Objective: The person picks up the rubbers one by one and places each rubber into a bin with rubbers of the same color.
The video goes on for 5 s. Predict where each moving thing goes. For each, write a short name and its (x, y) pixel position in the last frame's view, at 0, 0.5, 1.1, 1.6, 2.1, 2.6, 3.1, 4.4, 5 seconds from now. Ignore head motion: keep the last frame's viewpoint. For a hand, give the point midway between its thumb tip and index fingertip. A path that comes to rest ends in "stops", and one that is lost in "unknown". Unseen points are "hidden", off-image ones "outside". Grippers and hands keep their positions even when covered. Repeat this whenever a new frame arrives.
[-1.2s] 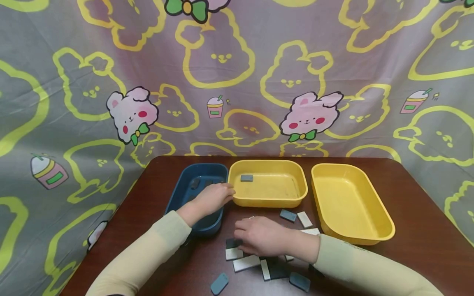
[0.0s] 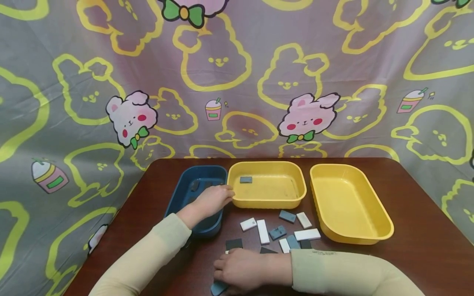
blue-gray rounded eraser: (218, 287) (222, 277) (241, 227) (258, 186) (252, 178) (243, 182) (243, 188) stops
right hand: (221, 289) (224, 276) (242, 230) (260, 191) (251, 182) (245, 185) (246, 189) (251, 195) (246, 227)

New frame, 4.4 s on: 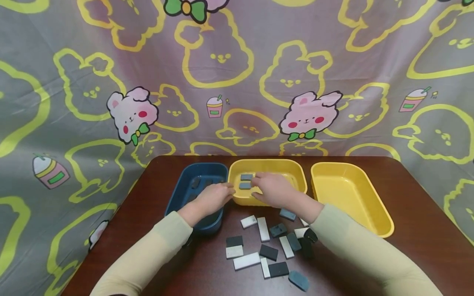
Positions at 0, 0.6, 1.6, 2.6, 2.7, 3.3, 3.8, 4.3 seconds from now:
small white eraser with a dark mark: (248, 221) (246, 223) (262, 213) (322, 169) (326, 168) (323, 177) (318, 179) (320, 182)
left hand: (235, 197) (235, 197) (235, 197) (268, 199) (277, 202) (325, 215) (326, 221) (325, 221)
right hand: (252, 193) (247, 225) (262, 217) (324, 172) (327, 170) (326, 180) (321, 183) (324, 178)

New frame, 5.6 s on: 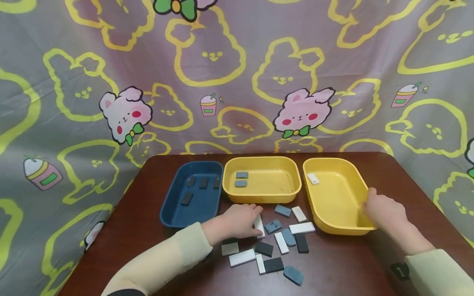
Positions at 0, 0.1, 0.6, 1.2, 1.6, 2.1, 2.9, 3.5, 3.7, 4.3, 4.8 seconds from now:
long white eraser: (259, 226) (259, 226) (260, 227) (261, 225) (285, 212) (325, 181) hidden hidden hidden hidden hidden
left hand: (262, 224) (261, 226) (260, 230) (263, 230) (290, 215) (332, 185) (333, 194) (331, 186) stops

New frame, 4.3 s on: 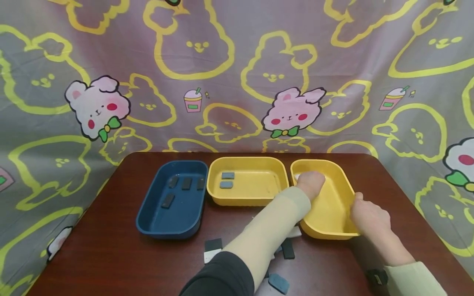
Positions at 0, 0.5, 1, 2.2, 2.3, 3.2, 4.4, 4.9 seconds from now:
off-white rectangular eraser: (210, 256) (210, 256) (210, 256) (210, 256) (210, 256) (216, 257) (310, 187) (327, 197)
left hand: (318, 186) (318, 187) (319, 183) (232, 239) (224, 250) (220, 255) (311, 190) (326, 198)

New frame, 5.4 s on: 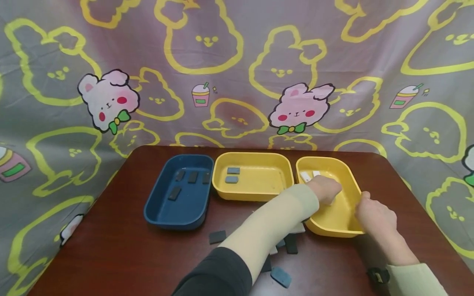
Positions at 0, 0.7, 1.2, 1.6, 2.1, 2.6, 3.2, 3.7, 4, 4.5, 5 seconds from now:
left hand: (332, 197) (333, 190) (338, 189) (335, 197) (328, 199) (331, 198) (330, 190) (313, 170) (281, 169) (242, 190) (222, 238)

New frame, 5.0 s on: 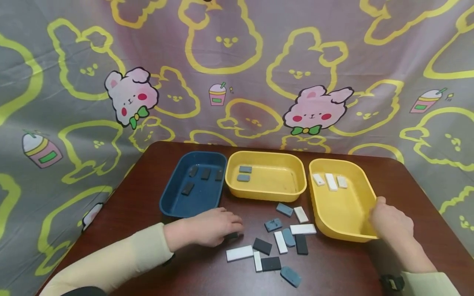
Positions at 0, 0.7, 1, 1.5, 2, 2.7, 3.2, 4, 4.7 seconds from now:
black rectangular eraser: (230, 235) hidden hidden hidden hidden hidden hidden (202, 189) (202, 189)
left hand: (235, 234) (234, 235) (233, 233) (224, 194) (205, 186) (206, 190) (205, 190) (174, 174) (172, 178)
right hand: (381, 209) (381, 209) (380, 208) (375, 200) (371, 198) (309, 192) (303, 196) (269, 232) (260, 242)

